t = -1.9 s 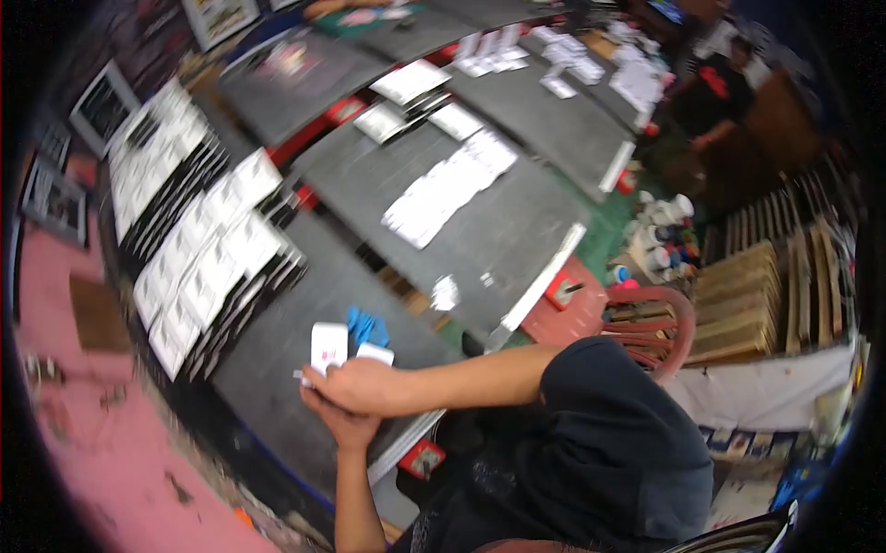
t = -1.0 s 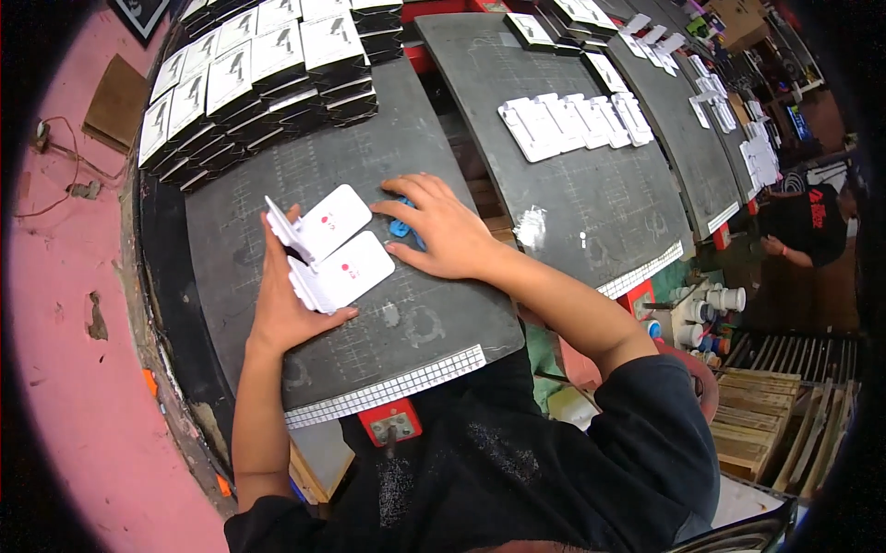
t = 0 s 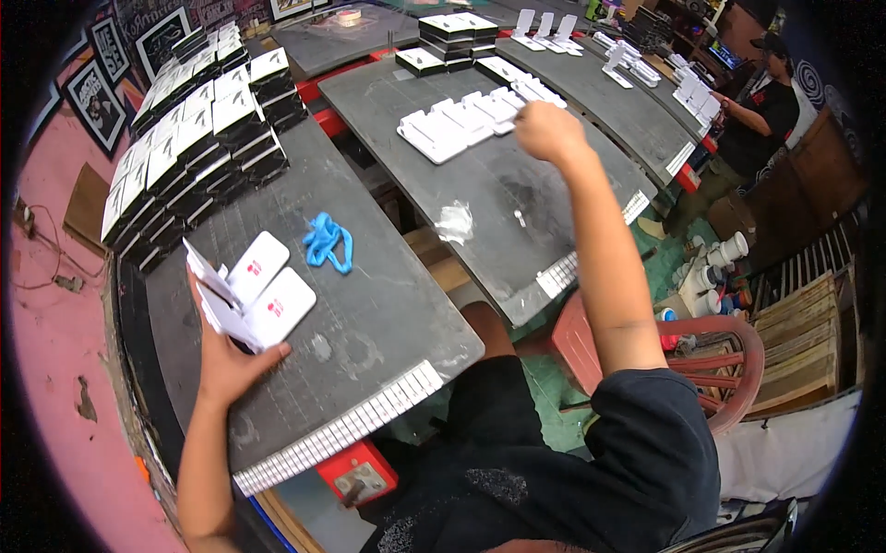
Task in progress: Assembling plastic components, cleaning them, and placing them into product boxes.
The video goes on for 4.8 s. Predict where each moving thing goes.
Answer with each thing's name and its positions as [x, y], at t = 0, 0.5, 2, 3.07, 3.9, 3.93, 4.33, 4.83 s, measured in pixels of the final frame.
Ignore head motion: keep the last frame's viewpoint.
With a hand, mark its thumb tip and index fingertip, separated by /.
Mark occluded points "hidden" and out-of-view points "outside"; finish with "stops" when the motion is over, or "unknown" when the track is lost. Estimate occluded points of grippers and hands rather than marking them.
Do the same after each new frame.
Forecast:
white folding phone stand with red logo: [264, 312] [266, 315] [296, 358] [309, 361] [316, 353] [316, 358] [317, 368] [311, 378]
left hand: [278, 352]/[200, 275] [287, 349]/[195, 266] [194, 367]/[142, 279] [315, 414]/[245, 317] [319, 398]/[288, 329] [320, 399]/[290, 335] [329, 407]/[290, 350] [327, 403]/[295, 347]
right hand: [515, 128]/[510, 127] [318, 310]/[287, 272] [354, 361]/[309, 331] [367, 303]/[341, 283] [368, 338]/[327, 308] [365, 351]/[325, 321] [358, 370]/[320, 338] [362, 377]/[314, 358]

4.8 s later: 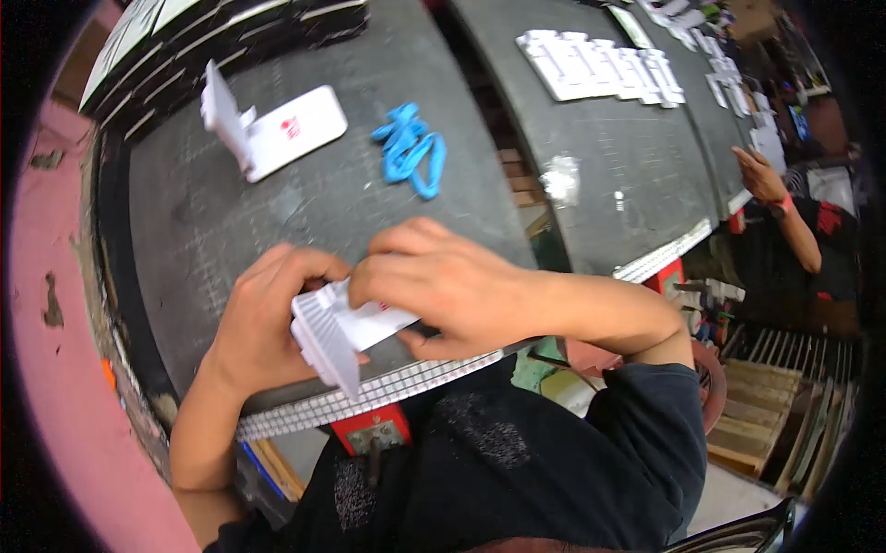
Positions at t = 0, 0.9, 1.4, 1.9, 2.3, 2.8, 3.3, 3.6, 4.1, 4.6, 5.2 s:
left hand: [362, 350]/[338, 278] [360, 355]/[331, 271] [362, 350]/[344, 272] [353, 354]/[329, 272] [348, 341]/[334, 268] [343, 334]/[332, 269] [348, 346]/[330, 276] [341, 335]/[331, 279] [340, 338]/[332, 283] [338, 337]/[337, 281] [352, 356]/[319, 297]
right hand: [413, 327]/[364, 300] [402, 334]/[353, 308] [415, 321]/[369, 281] [402, 295]/[376, 280] [395, 296]/[381, 282] [379, 297]/[373, 283] [378, 295]/[377, 279] [384, 297]/[374, 278] [390, 296]/[379, 281] [399, 300]/[387, 283] [425, 268]/[390, 258]

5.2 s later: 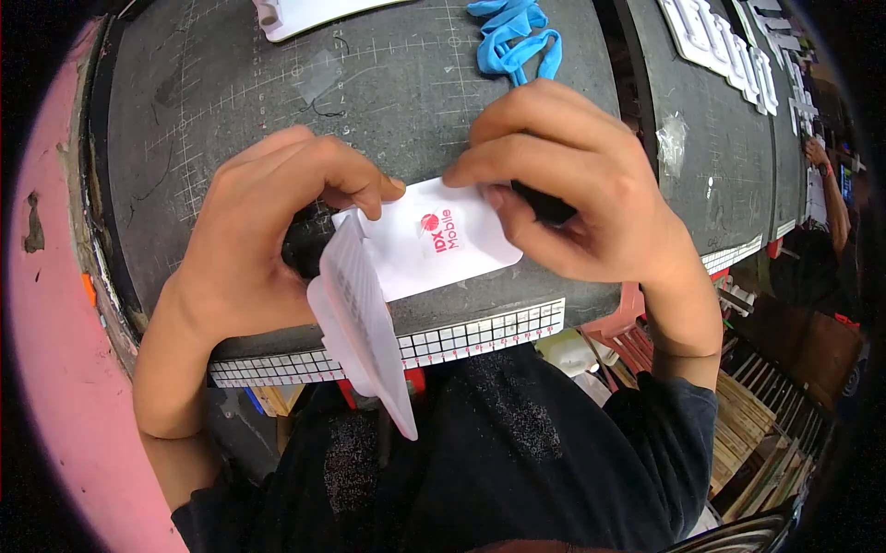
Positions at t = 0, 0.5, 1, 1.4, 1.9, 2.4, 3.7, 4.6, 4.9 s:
blue cloth strip: [516, 41] [516, 41] [516, 41] [516, 41] [516, 41] [516, 41] [516, 41] [516, 41] [522, 79]
right hand: [505, 201]/[466, 177] [486, 230]/[454, 208] [467, 224]/[459, 200] [472, 222]/[461, 197] [480, 235]/[467, 206] [489, 238]/[479, 209] [473, 205]/[477, 194] [515, 70]/[493, 21] [510, 103]/[492, 72]

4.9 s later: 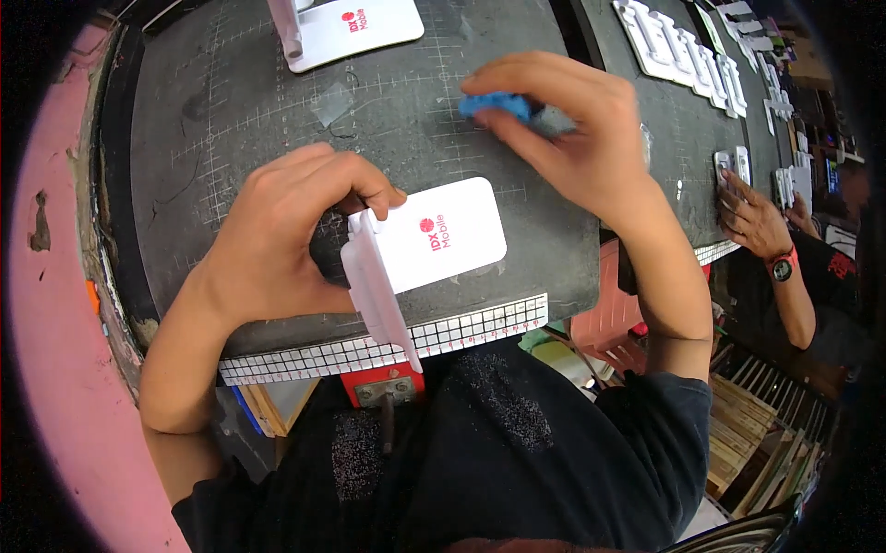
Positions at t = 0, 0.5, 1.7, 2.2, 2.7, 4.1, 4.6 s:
white folding phone stand with red logo: [410, 246] [385, 256] [403, 248] stops
blue cloth strip: [498, 106] hidden [455, 225] hidden hidden [447, 91] [447, 91]
left hand: [382, 292]/[361, 219] [373, 289]/[349, 219] [374, 276]/[369, 212] [373, 282]/[380, 209] [380, 288]/[368, 214] [377, 288]/[362, 215] [374, 293]/[360, 218]
right hand: [489, 127]/[474, 102] [447, 257]/[446, 238] [465, 240]/[463, 230] [460, 244]/[453, 225] [461, 237]/[455, 227] [473, 254]/[471, 229] [473, 246]/[466, 224]

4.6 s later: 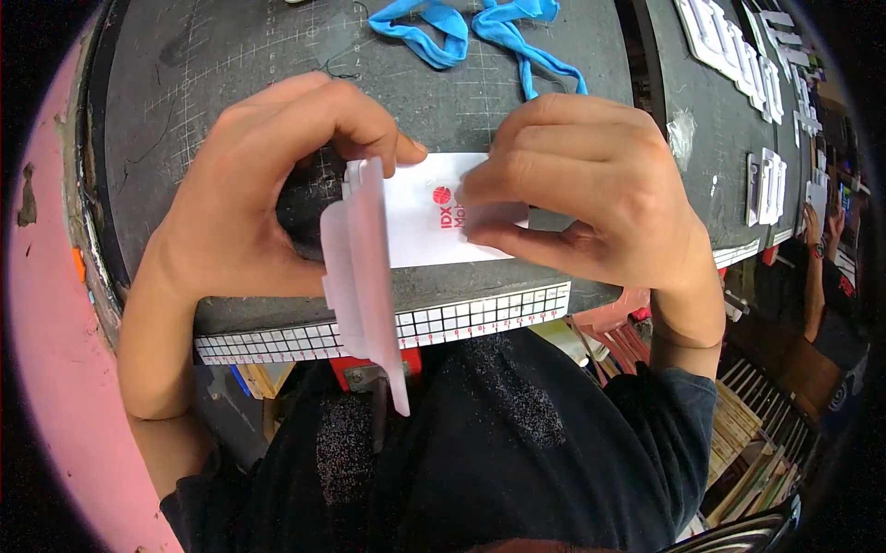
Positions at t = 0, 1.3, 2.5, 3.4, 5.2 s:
white folding phone stand with red logo: [407, 216] [419, 214] [422, 212] [430, 213] [414, 213]
blue cloth strip: [478, 30] [478, 30] [472, 62] [473, 229] [478, 204]
left hand: [371, 267]/[358, 177] [373, 270]/[356, 166] [374, 260]/[358, 170] [377, 267]/[360, 173] [361, 247]/[386, 160]
right hand: [494, 219]/[490, 193] [476, 217]/[476, 200] [464, 88]/[439, 61] [505, 270]/[515, 247] [508, 210]/[466, 161]

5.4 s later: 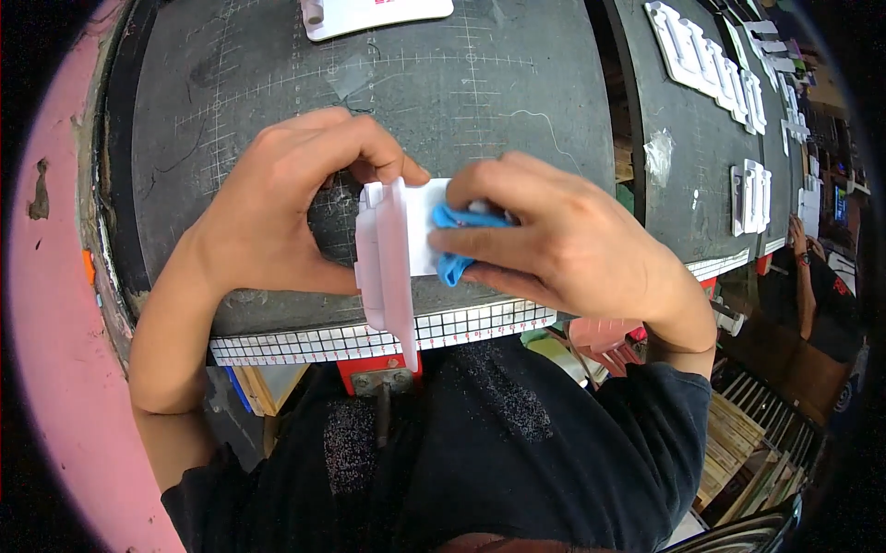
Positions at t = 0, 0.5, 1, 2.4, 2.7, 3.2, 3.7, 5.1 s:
white folding phone stand with red logo: [415, 232] [418, 232] [416, 229] [418, 232] [421, 232] [427, 232] [417, 232] [392, 223]
blue cloth strip: [462, 235] [464, 237] [546, 187] [433, 212] [447, 213] [549, 176] stops
right hand: [486, 270]/[454, 238] [490, 275]/[457, 240] [467, 280]/[478, 259] [480, 237]/[472, 223] [481, 246]/[479, 229] [501, 270]/[477, 237] [493, 285]/[471, 250] [458, 237]/[454, 224]

